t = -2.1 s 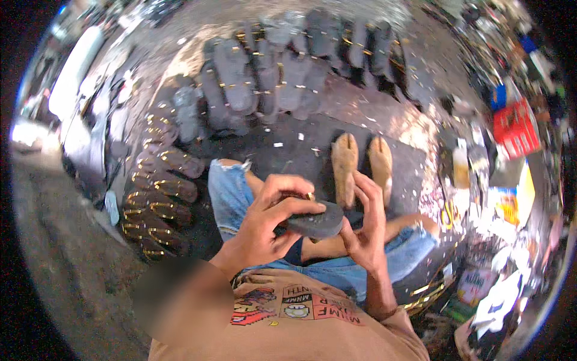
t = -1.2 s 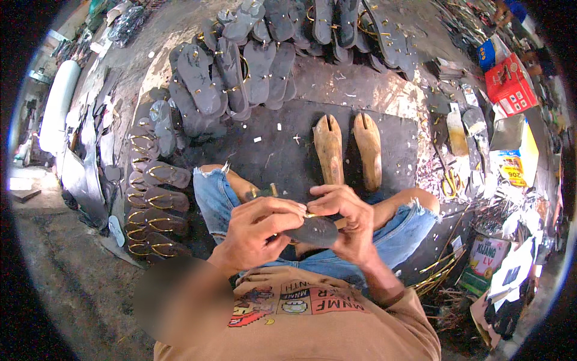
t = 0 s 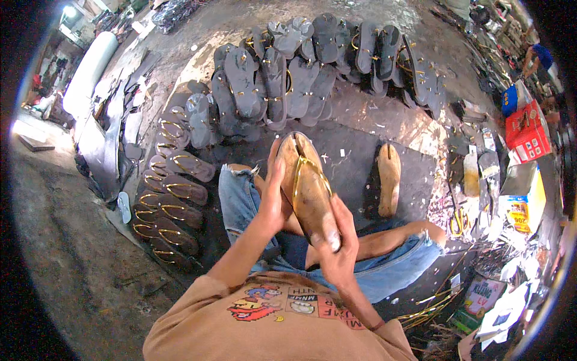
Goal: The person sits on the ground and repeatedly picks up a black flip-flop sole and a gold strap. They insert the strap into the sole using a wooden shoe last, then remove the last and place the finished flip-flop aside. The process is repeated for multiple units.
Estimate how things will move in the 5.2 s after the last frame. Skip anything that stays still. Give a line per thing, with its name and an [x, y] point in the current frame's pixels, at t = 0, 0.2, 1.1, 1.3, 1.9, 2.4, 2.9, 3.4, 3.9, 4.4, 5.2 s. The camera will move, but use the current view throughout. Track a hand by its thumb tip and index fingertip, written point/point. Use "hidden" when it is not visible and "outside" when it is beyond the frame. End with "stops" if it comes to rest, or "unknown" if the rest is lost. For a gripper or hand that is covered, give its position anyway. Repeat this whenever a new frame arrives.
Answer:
wooden shoe last: [309, 190] [297, 210] [296, 244] [344, 247] [342, 223] [347, 194] [335, 202] [363, 174] stops
flip-flop with gold strap: [293, 191] [307, 193] [324, 228] [358, 217] [313, 216] [328, 185] [278, 147] [293, 204] [182, 164] [188, 165] [188, 165]
flip-flop with gold strap: [300, 87] [300, 87] [300, 87] [300, 87] [300, 87] [300, 87] [300, 87] [300, 87] [300, 87] [334, 107] [336, 228]
left hand: [280, 163]/[299, 153] [283, 201]/[305, 206] [268, 260]/[304, 243] [324, 274]/[327, 224] [304, 242]/[306, 246] [315, 215]/[329, 210] [250, 158]/[252, 153] [267, 233]/[269, 216] [193, 179]/[192, 176] [240, 186]/[231, 167] [321, 245]/[330, 221]
right hand: [315, 238]/[330, 203] [324, 247]/[323, 219] [329, 271]/[323, 288] [334, 244]/[323, 251] [341, 285]/[334, 244] [318, 254]/[370, 195] [329, 240]/[363, 203] [319, 183]/[320, 178] [300, 114]/[282, 101] [365, 161]/[369, 146] [348, 242]/[354, 223]

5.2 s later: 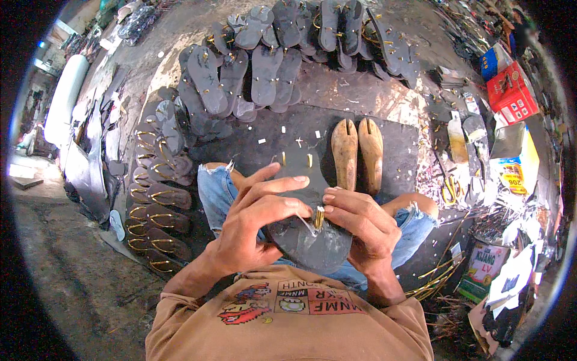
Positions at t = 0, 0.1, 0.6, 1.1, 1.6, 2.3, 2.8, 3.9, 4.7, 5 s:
wooden shoe last: [371, 154] [371, 154] [371, 154] [371, 154] [371, 154] [371, 154] [371, 154] [359, 167] [289, 187] [280, 184]
flip-flop with gold strap: [305, 212] [302, 210] [304, 193] [337, 101] [352, 93] stops
flip-flop with gold strap: [265, 75] [265, 75] [265, 75] [265, 75] [272, 114] [303, 195] [304, 202] [241, 149] [276, 199] [288, 166]
left hand: [297, 232]/[297, 206] [306, 239]/[287, 213] [278, 209]/[275, 193] [243, 112]/[231, 108] [270, 154]/[265, 144] [297, 213]/[305, 210] [305, 242]/[262, 198] [205, 123]/[201, 110] [260, 146]/[263, 129] [268, 187]/[286, 178]
right hand: [327, 225]/[327, 205] [325, 227]/[325, 206] [323, 210]/[327, 188] [337, 136]/[352, 118] [325, 131]/[332, 131] [330, 209]/[326, 185] [331, 230]/[332, 210] [375, 194]/[380, 175] [310, 228]/[322, 196] [289, 229]/[298, 200]

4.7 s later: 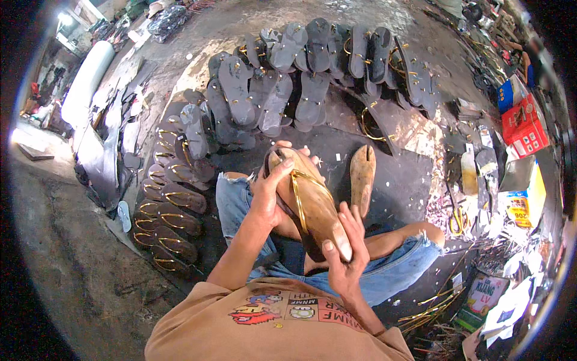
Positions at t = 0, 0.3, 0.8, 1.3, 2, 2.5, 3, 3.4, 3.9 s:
wooden shoe last: [311, 202] [301, 198] [291, 246] [325, 227] [350, 225] [352, 189] [394, 190] [395, 184] [396, 175]
flip-flop with gold strap: [298, 212] [312, 182] [322, 234] [329, 194] [322, 212] [332, 178] [303, 161] [354, 223] [292, 203]
left hand: [287, 159]/[290, 143] [288, 200]/[305, 193] [257, 244]/[295, 246] [314, 269]/[310, 212] [296, 246]/[303, 256] [303, 183]/[328, 178] [282, 168]/[317, 172] [322, 274]/[350, 260] [268, 221]/[258, 197]
right hand: [325, 243]/[339, 213] [303, 242]/[316, 215] [327, 263]/[316, 280] [324, 247]/[317, 246] [349, 283]/[332, 253] [325, 254]/[374, 195] [387, 204]/[415, 188] [362, 204]/[385, 142] [318, 195]/[314, 177]

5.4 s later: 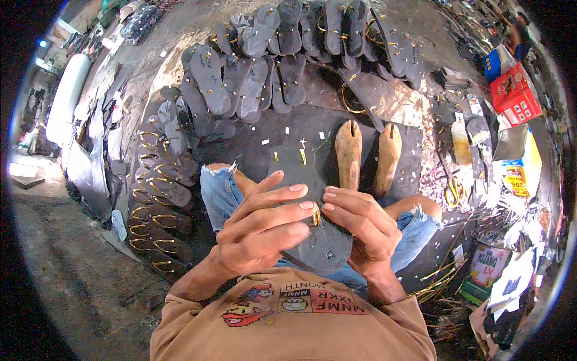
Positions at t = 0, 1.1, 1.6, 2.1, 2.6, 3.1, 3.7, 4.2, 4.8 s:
wooden shoe last: [349, 154] [345, 159] [286, 184] [288, 179] [274, 196] [277, 240] [315, 187] [337, 210] [320, 170]
flip-flop with gold strap: [308, 212] [270, 164] [248, 152] [272, 184] [282, 175] [300, 223] [318, 164] [304, 202] [296, 162]
left hand: [301, 242]/[309, 227] [245, 132]/[261, 101] [221, 118]/[227, 97] [246, 131]/[264, 112] [261, 191]/[283, 190] [247, 255]/[287, 237] [319, 203]/[299, 181] [290, 234]/[288, 242] [281, 190]/[294, 175]
right hand: [325, 228]/[327, 206] [340, 172]/[358, 150] [312, 229]/[317, 191] [304, 224]/[317, 186] [306, 233]/[303, 201] [321, 265]/[328, 283] [286, 259]/[331, 201] [351, 266]/[319, 241] [295, 239]/[342, 172]

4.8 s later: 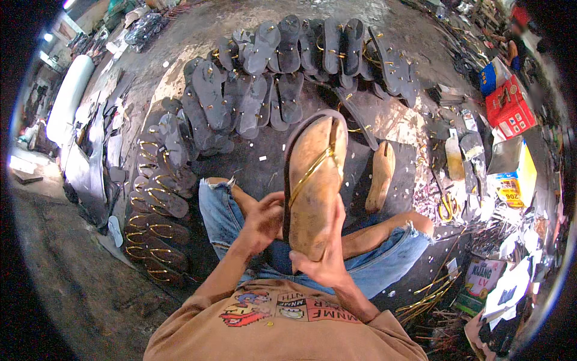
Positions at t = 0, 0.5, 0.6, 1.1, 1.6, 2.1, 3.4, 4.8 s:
wooden shoe last: [316, 188] [321, 194] [340, 174] stops
flip-flop with gold strap: [293, 180] [237, 153] [249, 156] [271, 208] [194, 188] [158, 227] [165, 201] [165, 201]
flip-flop with gold strap: [290, 97] [290, 97] [290, 97] [290, 97] [298, 103] [305, 108] [315, 223] [314, 220]
left hand: [278, 207]/[290, 192] [225, 170]/[220, 167] [243, 188]/[225, 173] [243, 224]/[243, 211] [198, 228]/[194, 219] [174, 237]/[173, 237] [309, 242]/[308, 214] [301, 220]/[311, 209]
right hand: [290, 254]/[337, 191] [314, 232]/[338, 194] [329, 208]/[343, 177] [316, 195]/[311, 179] [269, 145]/[270, 134] [328, 115]/[333, 108] [330, 239]/[328, 215] [319, 226]/[327, 201]

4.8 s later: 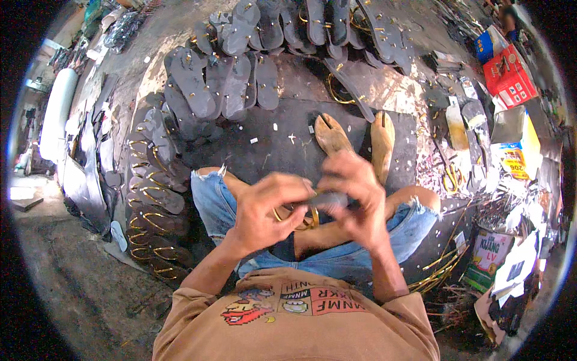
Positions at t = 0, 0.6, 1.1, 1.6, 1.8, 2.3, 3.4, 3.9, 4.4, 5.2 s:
wooden shoe last: [382, 144] [375, 158] [277, 200] [282, 187] [278, 180] [274, 231] [303, 187] [322, 201] [301, 167] [349, 150]
flip-flop with gold strap: [311, 206] [227, 153] [234, 154] [267, 196] [264, 186] [291, 215] [290, 175] [282, 196] [281, 157] [264, 180]
left hand: [299, 205]/[308, 193] [191, 126]/[184, 109] [222, 134]/[218, 112] [248, 143]/[248, 124] [247, 137]/[249, 117] [252, 230]/[282, 227] [301, 205]/[288, 176] [283, 234]/[296, 241] [271, 176]/[301, 169] [259, 207]/[303, 198]
right hand: [320, 210]/[325, 182] [392, 193]/[390, 176] [321, 243]/[320, 206] [309, 229]/[314, 194] [300, 223]/[308, 189] [318, 238]/[309, 241] [284, 263]/[329, 186] [323, 278]/[327, 222] [291, 235]/[330, 170] [326, 165]/[349, 106]

